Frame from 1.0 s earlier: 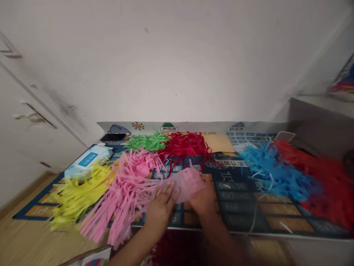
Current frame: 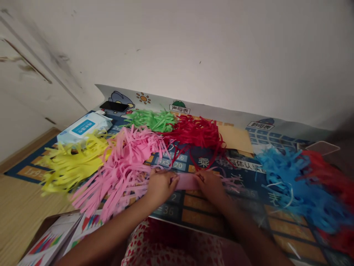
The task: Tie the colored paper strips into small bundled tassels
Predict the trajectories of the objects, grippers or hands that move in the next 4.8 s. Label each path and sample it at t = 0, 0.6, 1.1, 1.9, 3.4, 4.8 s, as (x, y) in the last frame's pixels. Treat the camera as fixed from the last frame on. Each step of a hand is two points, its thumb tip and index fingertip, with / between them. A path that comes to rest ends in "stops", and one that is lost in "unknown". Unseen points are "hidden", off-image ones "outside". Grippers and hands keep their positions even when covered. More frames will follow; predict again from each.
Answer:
left hand: (178, 177)/(176, 179) (178, 174)/(177, 174) (188, 186)/(184, 182) (186, 186)/(190, 183) (179, 178)/(173, 183) (180, 177)/(175, 179)
right hand: (194, 176)/(194, 178) (196, 174)/(197, 177) (198, 182)/(195, 183) (194, 184)/(193, 186) (198, 181)/(201, 185) (200, 184)/(204, 185)

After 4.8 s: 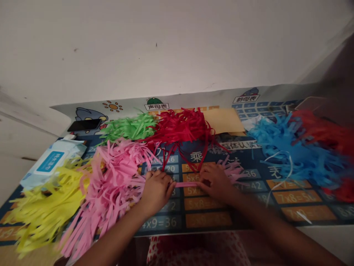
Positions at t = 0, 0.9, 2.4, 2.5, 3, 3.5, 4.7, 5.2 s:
pink fringed paper sheet: (186, 184) (182, 183) (188, 187) (188, 183) (206, 242) (208, 252) (180, 239) (177, 236)
left hand: (174, 182)/(170, 186) (178, 186)/(182, 185) (185, 188)/(187, 189) (185, 187)/(187, 188) (191, 229)/(196, 226) (208, 225)/(210, 221) (188, 205)/(190, 208) (192, 213)/(190, 208)
right hand: (198, 182)/(202, 183) (188, 184)/(188, 184) (191, 186)/(194, 187) (191, 185)/(195, 188) (196, 226)/(199, 223) (206, 222)/(211, 219) (195, 203)/(196, 197) (195, 211)/(195, 205)

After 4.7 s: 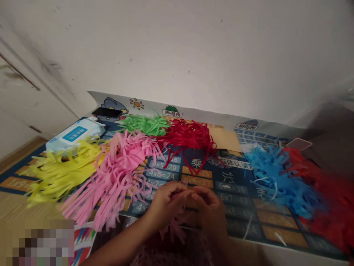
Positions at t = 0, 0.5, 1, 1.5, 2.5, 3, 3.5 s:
pink fringed paper sheet: (175, 218) (173, 215) (175, 209) (179, 211) (198, 205) (192, 218) (177, 219)
white twist tie: (269, 180) (269, 180) (269, 180) (269, 180) (269, 180) (270, 179) (225, 185)
left hand: (187, 192)/(188, 196) (189, 199)/(188, 197) (187, 198)/(185, 198) (192, 203)/(193, 200) (202, 199)/(200, 204) (201, 200)/(205, 202) (188, 194)/(184, 192)
right hand: (191, 194)/(193, 190) (191, 199)/(191, 196) (193, 200)/(194, 193) (197, 203)/(196, 201) (213, 199)/(210, 197) (266, 174)/(265, 177) (233, 180)/(229, 183)

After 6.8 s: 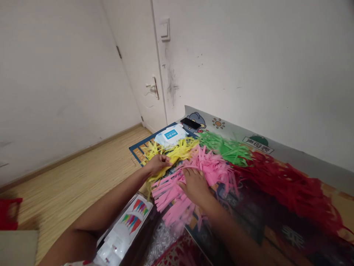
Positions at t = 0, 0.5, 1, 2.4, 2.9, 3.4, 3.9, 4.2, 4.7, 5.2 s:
yellow fringed paper sheet: (169, 157) (172, 159) (174, 161) (175, 156) (212, 117) (280, 246) outside outside (285, 262) (285, 261)
left hand: (176, 165)/(170, 164) (179, 170)/(173, 167) (181, 174)/(175, 170) (173, 151)/(168, 154) (222, 124)/(226, 119) (243, 240)/(262, 235) outside outside (261, 234)/(248, 236) (260, 233)/(249, 231)
right hand: (179, 180)/(183, 169) (180, 175)/(179, 167) (183, 173)/(182, 162) (171, 184)/(176, 171) (187, 189)/(184, 181) (299, 246)/(278, 228) unknown

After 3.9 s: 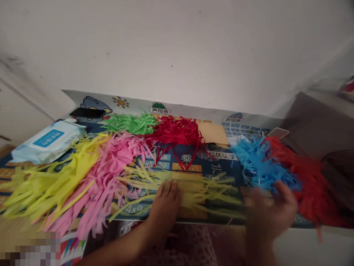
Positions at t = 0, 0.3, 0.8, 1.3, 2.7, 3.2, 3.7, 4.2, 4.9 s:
yellow fringed paper sheet: (185, 191) (183, 187) (179, 182) (180, 182) (180, 178) (179, 177) (180, 176) (184, 175) (181, 176)
left hand: (179, 206)/(183, 188) (169, 196)/(174, 193) (168, 176)/(163, 183) (169, 175)/(164, 179) (170, 177)/(171, 179) (170, 170)/(163, 176) (170, 171)/(171, 172) (176, 177)/(176, 176) (171, 177)/(173, 178)
right hand: (242, 189)/(234, 178) (192, 197)/(187, 197) (193, 177)/(192, 180) (193, 178)/(192, 180) (190, 181)/(188, 183) (191, 177)/(191, 182) (192, 176)/(196, 178) (194, 177)/(190, 177) (191, 178)/(190, 180)

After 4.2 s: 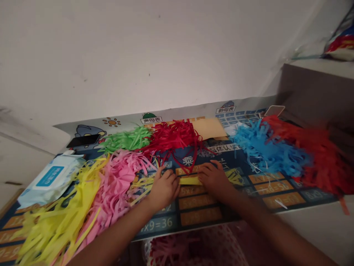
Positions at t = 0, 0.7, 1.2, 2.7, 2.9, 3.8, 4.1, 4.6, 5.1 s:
yellow fringed paper sheet: (189, 180) (186, 182) (185, 182) (185, 183) (185, 183) (189, 202) (192, 220) (189, 227) (175, 211)
left hand: (180, 184)/(181, 182) (175, 185)/(177, 186) (173, 182)/(171, 186) (174, 186)/(173, 188) (173, 185)/(174, 184) (171, 206)/(189, 200) (182, 208)/(188, 206) (188, 207)/(195, 206) (175, 194)/(180, 198)
right hand: (198, 180)/(195, 180) (196, 181)/(196, 183) (198, 177)/(200, 180) (196, 178)/(198, 180) (195, 177)/(196, 178) (186, 197)/(185, 205) (189, 209)/(193, 212) (192, 201)/(197, 204) (201, 165)/(199, 167)

